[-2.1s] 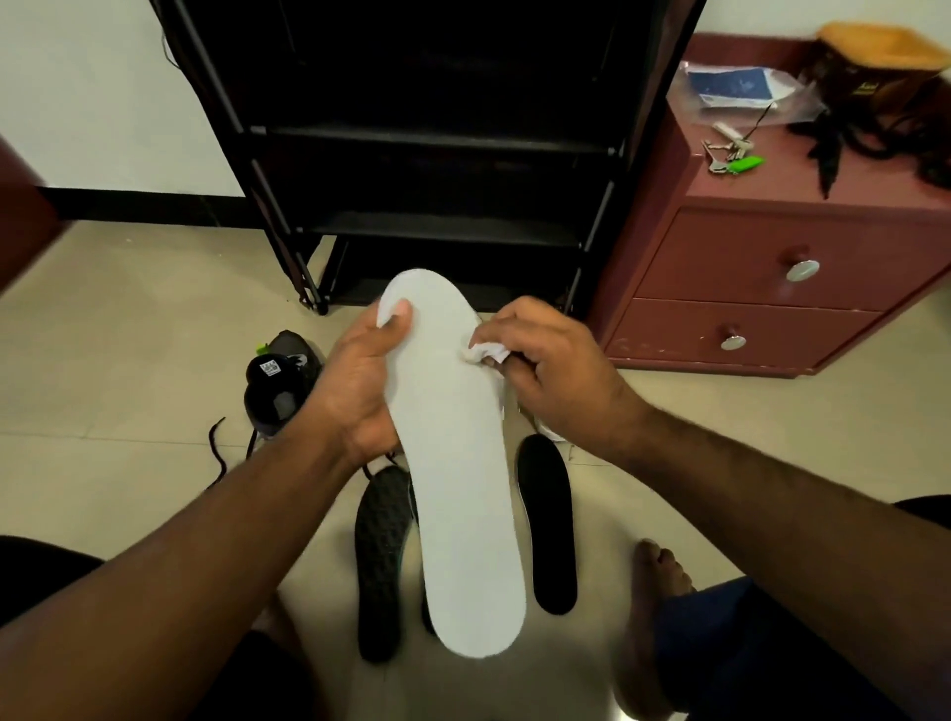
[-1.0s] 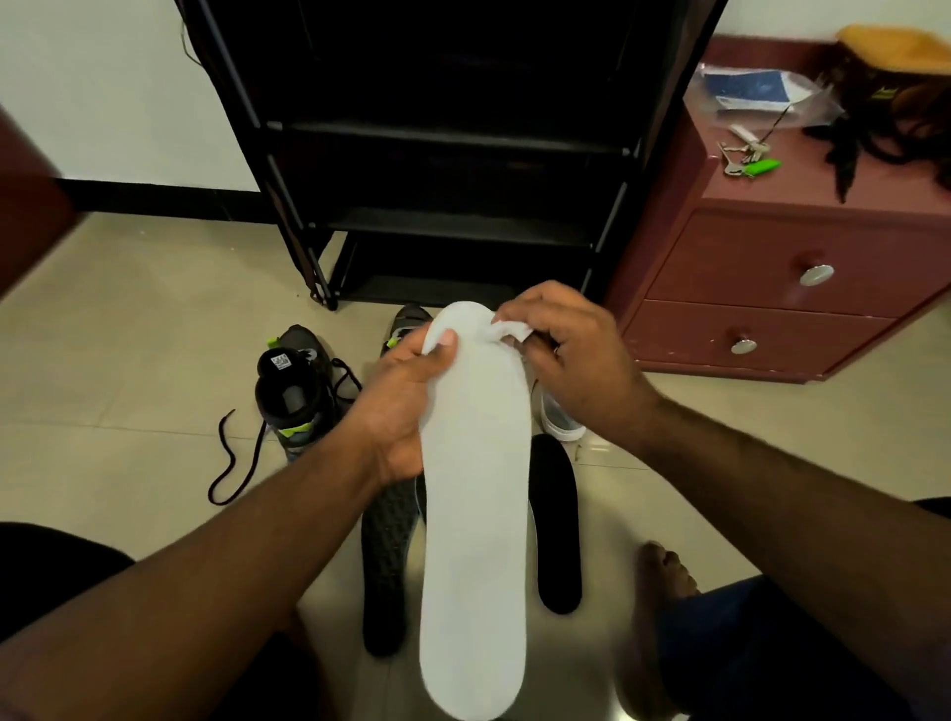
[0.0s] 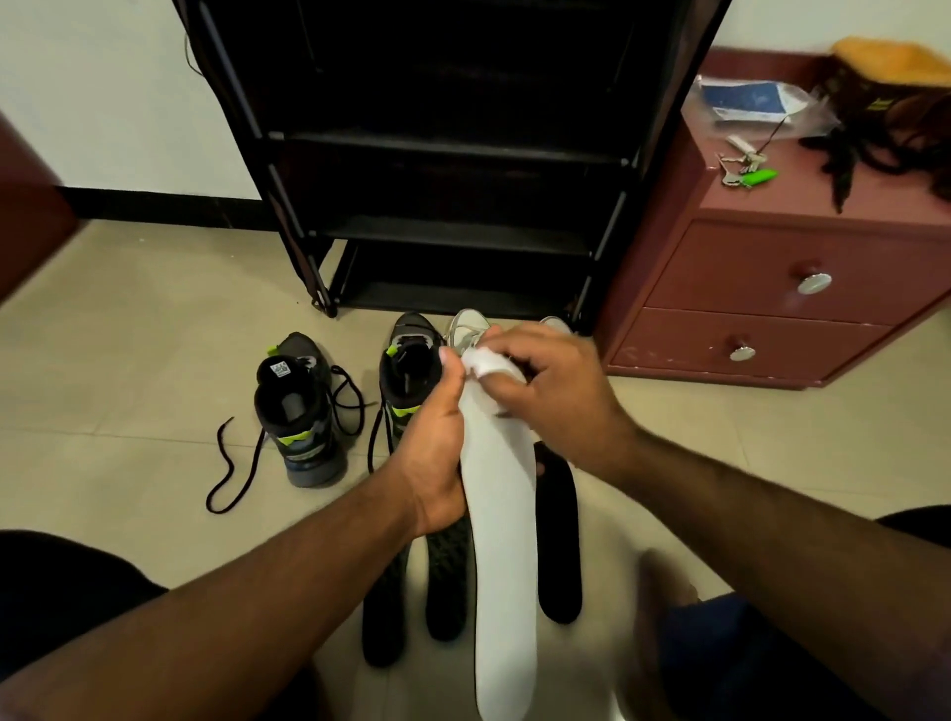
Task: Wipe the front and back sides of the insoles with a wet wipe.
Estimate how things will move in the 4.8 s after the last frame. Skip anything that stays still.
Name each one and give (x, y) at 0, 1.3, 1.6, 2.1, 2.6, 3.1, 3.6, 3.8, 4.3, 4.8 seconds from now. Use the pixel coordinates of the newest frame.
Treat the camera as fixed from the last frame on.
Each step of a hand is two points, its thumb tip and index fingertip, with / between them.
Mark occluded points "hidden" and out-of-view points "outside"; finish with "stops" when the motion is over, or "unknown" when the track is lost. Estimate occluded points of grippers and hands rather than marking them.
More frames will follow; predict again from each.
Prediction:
black insole with white underside: (502, 532) (491, 539) (511, 515) (511, 522) stops
dark patterned insole with teal edge: (447, 557) (447, 557) (447, 557) (470, 450) (466, 455) hidden (336, 585) (325, 561) (354, 510) (332, 497)
crumpled white wet wipe: (489, 363) (543, 455) (531, 463) (529, 472) (531, 459) (474, 333) (433, 356) (431, 344) (414, 357) (395, 360)
left hand: (451, 346)/(529, 363) (519, 446)/(487, 442) (521, 438)/(486, 439) (440, 466)/(418, 482) (447, 484)/(440, 476) (383, 382)/(436, 365) (385, 347)/(446, 339) (345, 344)/(459, 354) (377, 341)/(485, 366) (363, 337)/(482, 363)
right hand: (479, 369)/(470, 348) (543, 461)/(539, 455) (526, 468)/(529, 464) (528, 475)/(532, 470) (528, 463)/(532, 459) (464, 336)/(473, 321) (421, 361)/(448, 376) (404, 372)/(446, 374) (420, 383)/(412, 363) (410, 377)/(387, 350)

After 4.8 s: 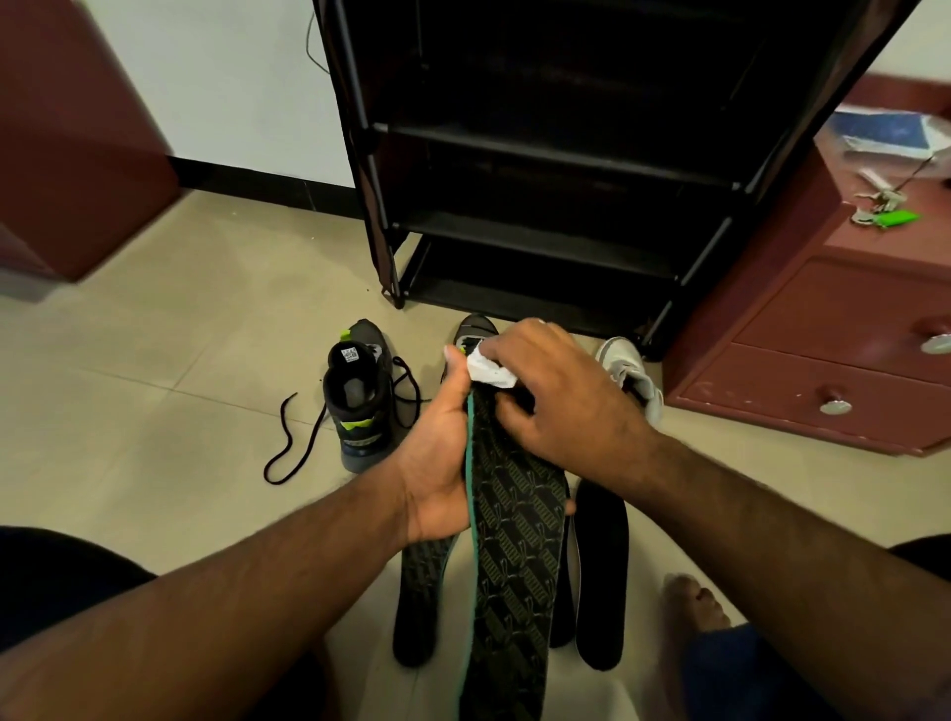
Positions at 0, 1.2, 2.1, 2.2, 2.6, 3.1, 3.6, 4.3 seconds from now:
dark patterned insole with teal edge: (516, 543) (533, 529) (557, 528) (552, 529) (531, 524) (542, 529) (550, 524) (568, 524)
crumpled white wet wipe: (489, 369) (538, 395) (558, 337) (538, 354) (520, 378) (543, 366) (521, 385) (507, 368)
left hand: (462, 341)/(577, 383) (480, 337)/(600, 379) (520, 337)/(610, 378) (514, 337)/(603, 368) (494, 324)/(596, 369) (500, 349)/(568, 396) (476, 344)/(555, 373) (481, 341)/(558, 343)
right hand: (502, 388)/(482, 357) (537, 390)/(517, 351) (553, 333)/(543, 321) (535, 354)/(523, 343) (525, 380)/(507, 366) (557, 370)/(531, 364) (522, 383)/(506, 377) (501, 367)/(496, 355)

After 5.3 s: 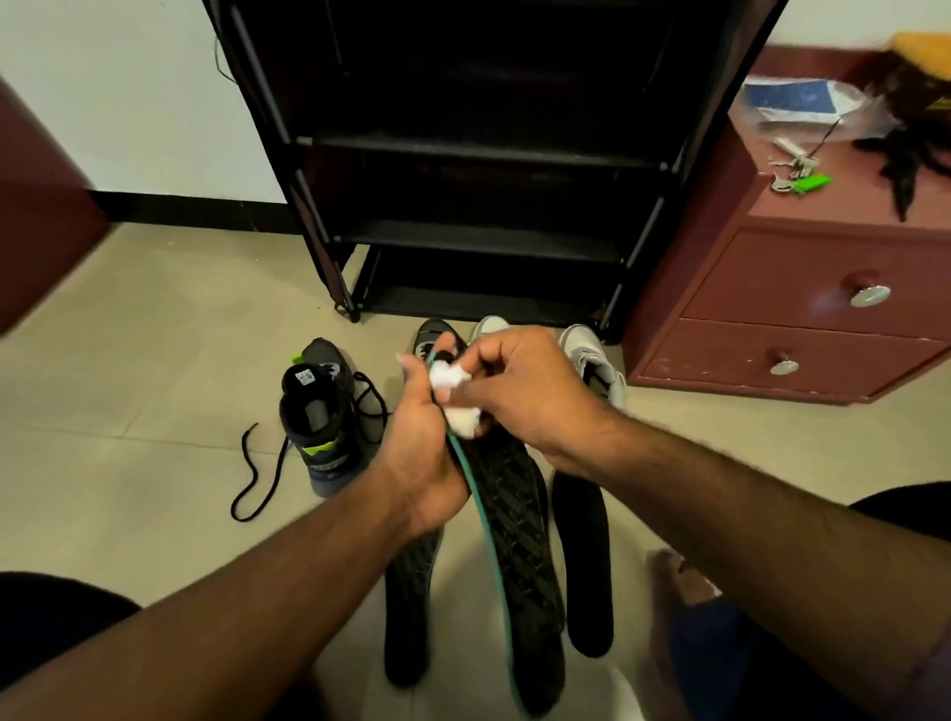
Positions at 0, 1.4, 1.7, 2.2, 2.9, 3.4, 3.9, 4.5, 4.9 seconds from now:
dark patterned insole with teal edge: (517, 523) (518, 487) (509, 474) (502, 523) (496, 479) (487, 445) (533, 445) (471, 413) (494, 405)
crumpled white wet wipe: (453, 389) (485, 361) (481, 361) (460, 399) (475, 383) (513, 355) (501, 333) (448, 372) (480, 342)
left hand: (405, 350)/(497, 343) (404, 352)/(497, 364) (397, 346)/(485, 356) (429, 338)/(508, 383) (375, 314)/(458, 316) (404, 319)/(432, 301) (469, 385)/(506, 364) (420, 355)/(483, 356) (419, 356)/(482, 354)
right hand: (436, 395)/(445, 389) (487, 356)/(473, 346) (495, 358)/(473, 358) (484, 397)/(463, 386) (491, 379)/(470, 378) (500, 356)/(497, 344) (492, 327)/(487, 320) (459, 378)/(446, 381) (499, 349)/(479, 345)

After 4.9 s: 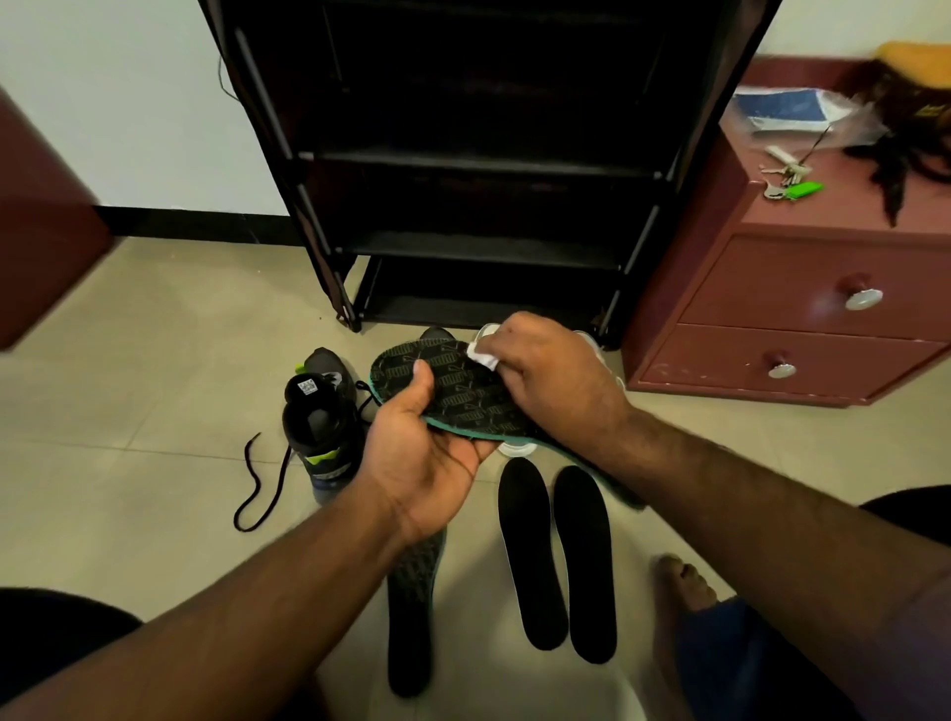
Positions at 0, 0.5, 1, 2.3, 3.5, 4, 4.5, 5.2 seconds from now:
dark patterned insole with teal edge: (498, 412) (444, 382) (492, 389) (482, 411) (509, 436) (482, 428) (456, 376) (494, 434)
crumpled white wet wipe: (483, 351) (458, 419) (510, 349) (469, 362) (494, 380) (478, 392) (436, 450) (467, 376)
left hand: (424, 365)/(485, 362) (401, 355)/(465, 355) (453, 340)/(510, 351) (436, 337)/(526, 360) (466, 368)/(540, 381) (447, 380)/(516, 374) (359, 316)/(493, 327) (405, 329)/(529, 343)
right hand: (502, 357)/(482, 353) (468, 416)/(450, 408) (494, 350)/(486, 344) (464, 365)/(452, 355) (498, 379)/(480, 376) (475, 384)/(459, 381) (452, 434)/(425, 432) (453, 367)/(445, 359)

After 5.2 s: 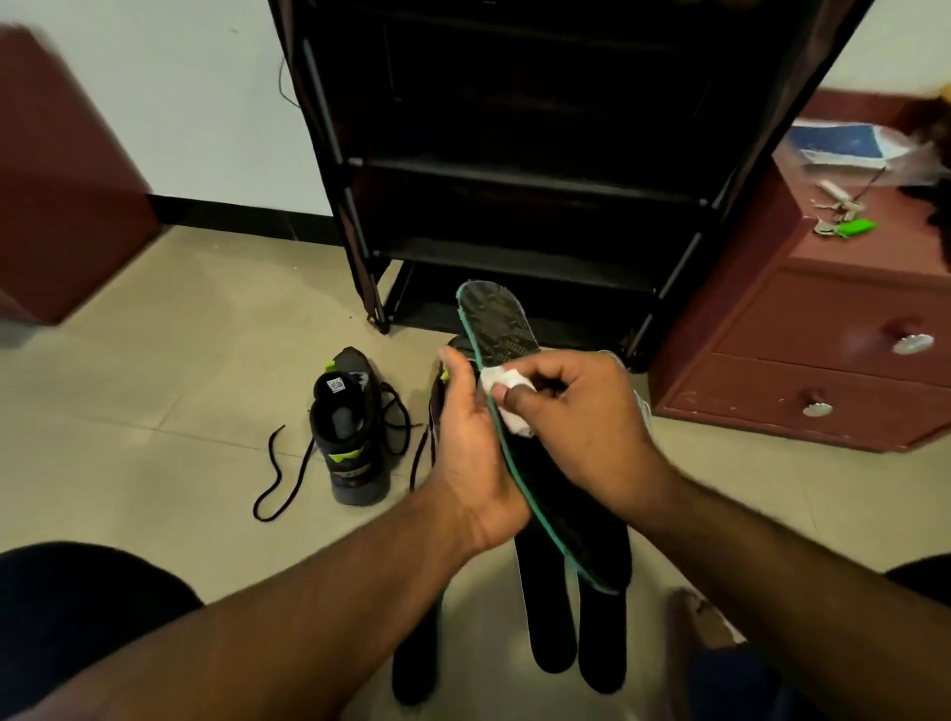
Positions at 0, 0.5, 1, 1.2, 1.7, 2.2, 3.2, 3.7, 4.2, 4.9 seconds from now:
dark patterned insole with teal edge: (528, 453) (497, 405) (487, 439) (504, 513) (508, 545) (489, 531) (511, 563) (507, 571) (506, 570) (507, 561)
crumpled white wet wipe: (507, 394) (511, 415) (484, 470) (499, 495) (509, 528) (526, 587) (478, 557) (486, 548) (518, 469) (498, 498)
left hand: (449, 343)/(568, 365) (428, 324)/(532, 353) (440, 374)/(537, 398) (451, 419)/(541, 449) (466, 448)/(543, 486) (461, 433)/(533, 473) (448, 421)/(550, 472) (464, 429)/(559, 473) (463, 427)/(557, 458) (465, 423)/(547, 450)
right hand: (493, 384)/(486, 376) (500, 406)/(499, 411) (481, 465)/(476, 466) (490, 498)/(493, 498) (513, 525)/(485, 524) (527, 592)/(504, 602) (501, 541)/(475, 546) (511, 549)/(494, 544) (537, 472)/(516, 468) (527, 508)/(505, 497)

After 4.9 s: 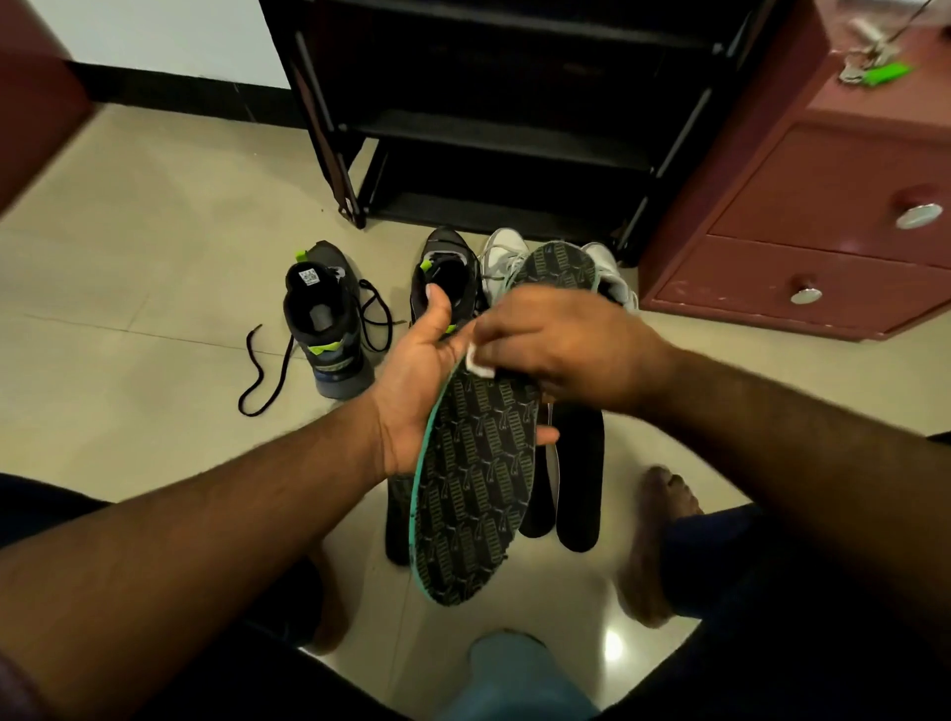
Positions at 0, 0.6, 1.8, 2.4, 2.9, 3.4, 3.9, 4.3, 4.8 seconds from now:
dark patterned insole with teal edge: (487, 424) (483, 416) (451, 427) (446, 436) (458, 436) (467, 460) (456, 460) (455, 456) (461, 468)
crumpled white wet wipe: (477, 361) (468, 366) (480, 464) (490, 431) (489, 426) (527, 337) (494, 422) (482, 414) (503, 352)
left hand: (441, 286)/(530, 317) (434, 284)/(525, 313) (451, 282)/(513, 300) (481, 292)/(525, 337) (471, 307)/(513, 303) (474, 277)/(547, 308) (477, 291)/(538, 343) (474, 289)/(538, 342) (480, 301)/(538, 344)
right hand: (507, 370)/(485, 360) (504, 367)/(476, 362) (498, 451)/(476, 456) (499, 417)/(478, 419) (501, 417)/(480, 416) (536, 335)/(516, 331) (508, 422)/(496, 416) (505, 415)/(484, 408) (524, 355)/(500, 349)

